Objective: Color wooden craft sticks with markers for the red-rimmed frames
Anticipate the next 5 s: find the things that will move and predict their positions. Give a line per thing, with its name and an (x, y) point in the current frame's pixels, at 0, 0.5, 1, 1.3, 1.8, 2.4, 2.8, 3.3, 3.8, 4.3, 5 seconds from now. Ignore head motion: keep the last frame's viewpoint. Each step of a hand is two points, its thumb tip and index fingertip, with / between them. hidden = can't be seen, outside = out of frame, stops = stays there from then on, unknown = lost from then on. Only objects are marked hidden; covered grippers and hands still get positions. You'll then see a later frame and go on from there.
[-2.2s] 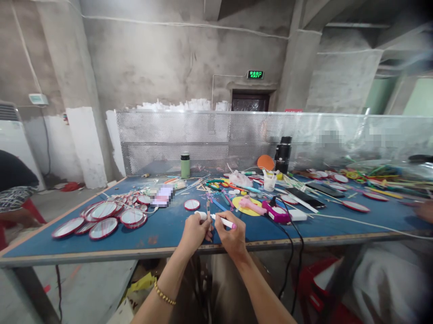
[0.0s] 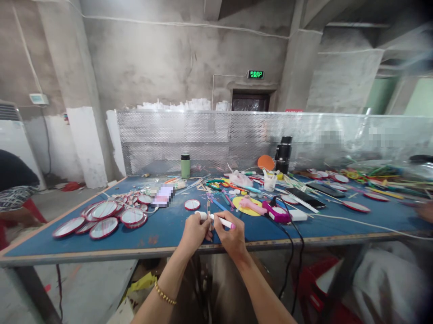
white marker with pink end: (222, 221) (223, 221) (223, 221) (222, 221) (223, 221) (227, 219) (230, 219) (228, 214) (222, 214) (217, 216) (217, 218)
white marker cap: (202, 215) (202, 215) (202, 215) (201, 215) (202, 215) (199, 214) (197, 231) (193, 214) stops
left hand: (214, 217)/(211, 228) (213, 217)/(211, 228) (213, 217)/(211, 228) (212, 219)/(211, 228) (213, 218)/(211, 227) (213, 216)/(211, 222) (215, 229)/(212, 233) (209, 214)/(208, 217) (211, 217)/(207, 223) stops
right hand: (217, 216)/(213, 221) (218, 216)/(215, 221) (218, 216)/(215, 221) (216, 217)/(213, 221) (218, 216)/(216, 222) (222, 214)/(219, 218) (223, 212)/(221, 216) (221, 208)/(217, 209) (216, 209)/(214, 211) (212, 213)/(209, 217) (212, 214)/(208, 218)

